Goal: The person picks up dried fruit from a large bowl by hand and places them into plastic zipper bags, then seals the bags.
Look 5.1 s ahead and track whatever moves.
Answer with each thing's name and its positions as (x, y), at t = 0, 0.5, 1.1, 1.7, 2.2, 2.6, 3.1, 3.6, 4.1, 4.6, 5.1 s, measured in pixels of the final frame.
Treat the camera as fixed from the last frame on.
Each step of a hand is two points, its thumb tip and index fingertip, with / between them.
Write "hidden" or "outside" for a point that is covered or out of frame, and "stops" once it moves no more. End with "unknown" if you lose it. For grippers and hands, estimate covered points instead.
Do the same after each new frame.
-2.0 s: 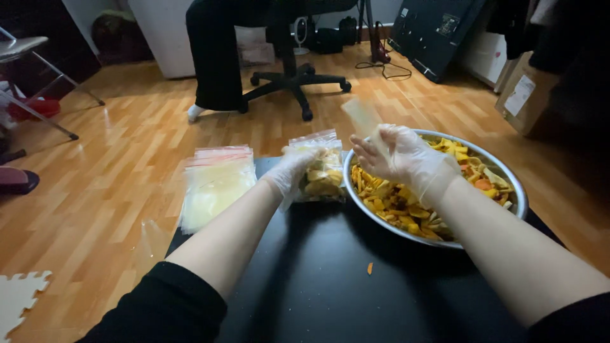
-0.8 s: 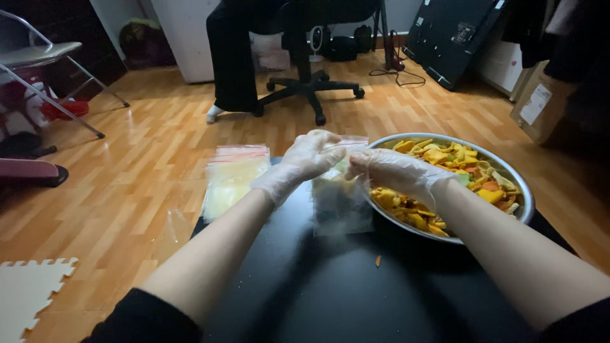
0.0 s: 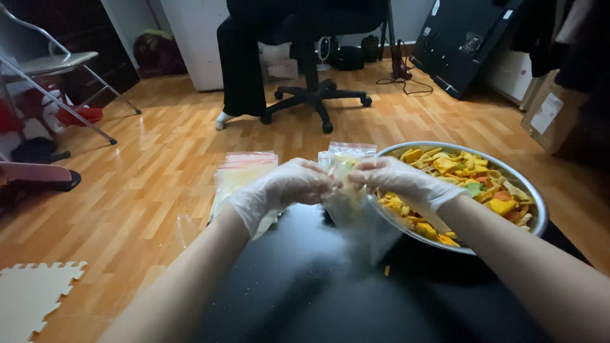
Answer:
clear plastic zipper bag: (360, 217) (304, 213) (302, 216) (314, 219) (305, 218) (322, 191) (331, 182) (329, 180) (331, 184) (333, 186) (336, 187)
left hand: (335, 188)/(337, 185) (322, 189)/(332, 190) (319, 200)/(331, 201) (330, 199)/(334, 186) (324, 202)/(327, 169) (324, 196)/(323, 174) (343, 205)/(331, 139) (346, 199)/(338, 151) (340, 200)/(334, 169) (341, 192)/(337, 177) (343, 206)/(336, 160)
right hand: (348, 175)/(349, 179) (303, 165)/(304, 187) (306, 182)/(309, 196) (311, 188)/(317, 193) (317, 190)/(317, 191) (324, 192)/(326, 189) (323, 187)/(320, 188) (312, 143)/(304, 168) (328, 130)/(315, 158) (329, 138)/(314, 169) (385, 162)/(396, 157)

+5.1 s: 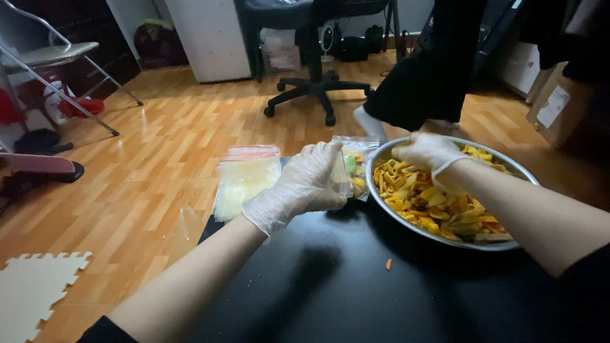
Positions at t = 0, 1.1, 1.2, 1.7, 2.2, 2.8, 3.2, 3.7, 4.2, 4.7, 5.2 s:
clear plastic zipper bag: (339, 177) (361, 172) (360, 171) (355, 177) (352, 177) (351, 180) (353, 180) (348, 180) (350, 180) (353, 180) (345, 186)
yellow dried fruit stick: hidden hidden (410, 149) (372, 135) hidden hidden hidden hidden hidden hidden hidden
left hand: (346, 196)/(340, 151) (384, 180)/(364, 143) (387, 175)/(362, 142) (363, 136)/(362, 140) (359, 130)/(359, 140) (365, 129)/(363, 143) (374, 124)/(372, 139) (364, 127)/(363, 140) (368, 123)/(367, 137) (372, 124)/(371, 137) (365, 122)/(364, 135)
right hand: (388, 152)/(400, 147) (407, 160)/(401, 149) (405, 155)/(405, 145) (369, 125)/(376, 111) (385, 119)/(389, 123) (401, 168)/(400, 164) (361, 131)/(364, 131) (386, 182)/(392, 175) (408, 144)/(409, 140) (395, 131)/(403, 127) (395, 157)/(404, 149)

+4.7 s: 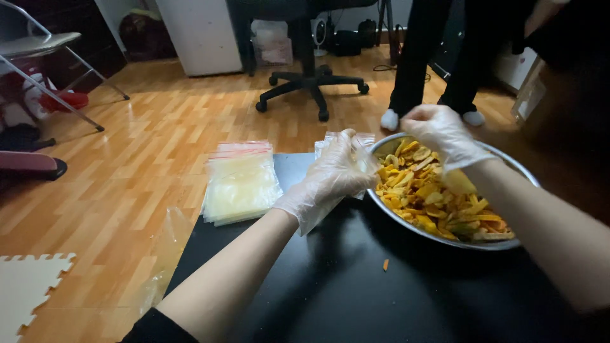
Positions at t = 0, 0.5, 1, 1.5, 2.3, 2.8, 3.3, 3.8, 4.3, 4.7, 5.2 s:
clear plastic zipper bag: (345, 179) (337, 185) (341, 184) (343, 183) (338, 189) stops
broad yellow dried fruit slice: hidden hidden hidden hidden (407, 145) (380, 134) hidden hidden hidden hidden hidden
left hand: (365, 122)/(363, 135) (358, 120)/(356, 134) (359, 121)/(358, 134) (359, 126)/(357, 139) (353, 130)/(352, 142) (357, 130)/(356, 142) (353, 130)/(352, 142) (356, 128)/(355, 142) (359, 128)/(356, 140) (351, 131)/(349, 144) (354, 130)/(353, 143)
right hand: (387, 130)/(396, 125) (388, 155)/(396, 147) (391, 157)/(401, 150) (368, 136)/(370, 133) (410, 150)/(411, 149) (381, 132)/(389, 132) (377, 187)/(380, 179) (356, 137)/(359, 145) (372, 169)/(380, 164) (364, 134)/(364, 140) (373, 177)/(373, 175)

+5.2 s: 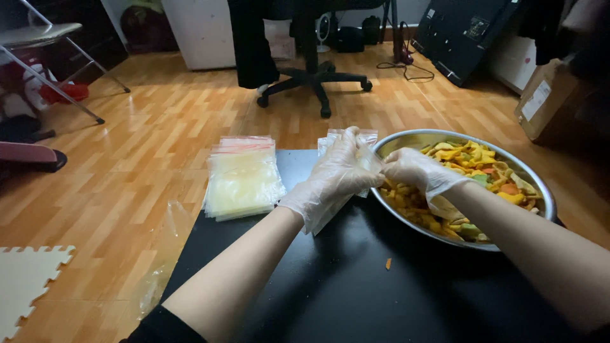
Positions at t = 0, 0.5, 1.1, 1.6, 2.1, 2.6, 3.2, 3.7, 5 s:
right hand: (378, 174)/(378, 172) (367, 135)/(378, 140) (394, 174)/(398, 171) (378, 123)/(377, 127) (418, 140)/(421, 134) (401, 152)/(403, 149) (405, 164)/(408, 151) (405, 153)/(408, 155) (358, 139)/(363, 137)

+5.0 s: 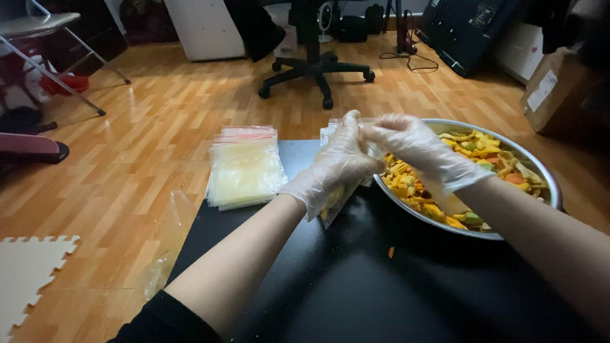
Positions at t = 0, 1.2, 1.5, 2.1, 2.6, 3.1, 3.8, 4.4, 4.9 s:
clear plastic zipper bag: (345, 185) (345, 187) (345, 188) (344, 188) (344, 188) (346, 191) (379, 162) (360, 187) (360, 184)
left hand: (366, 113)/(366, 129) (364, 120)/(360, 135) (362, 119)/(363, 135) (391, 177)/(362, 121) (402, 160)/(365, 121) (404, 119)/(376, 120) (371, 81)/(382, 106) (362, 96)/(375, 127) (368, 96)/(378, 124)
right hand: (366, 128)/(370, 126) (390, 139)/(399, 145) (402, 155)/(405, 152) (388, 155)/(392, 147) (376, 119)/(379, 122) (388, 161)/(395, 154) (391, 156)/(403, 158) (389, 112)/(393, 116) (391, 154)/(398, 148)

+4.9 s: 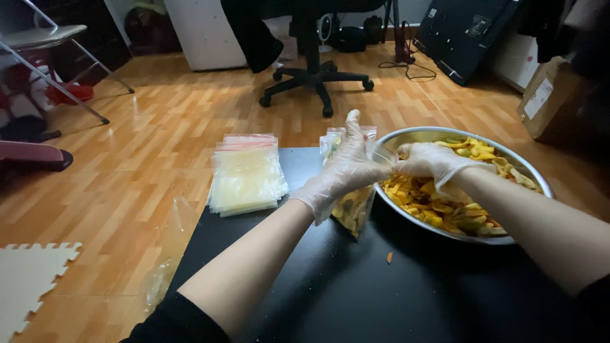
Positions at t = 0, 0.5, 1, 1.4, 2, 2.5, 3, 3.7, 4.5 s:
left hand: (365, 107)/(376, 133) (368, 109)/(373, 132) (362, 112)/(369, 133) (366, 109)/(375, 133) (365, 113)/(373, 135) (359, 110)/(372, 133) (364, 108)/(374, 136) (373, 118)/(358, 139) (387, 139)/(345, 133)
right hand: (389, 162)/(396, 157) (392, 161)/(395, 164) (372, 135)/(377, 137) (387, 150)/(390, 144) (390, 169)/(395, 171) (375, 130)/(373, 134) (392, 175)/(394, 169) (390, 162)/(389, 157) (380, 125)/(378, 152)

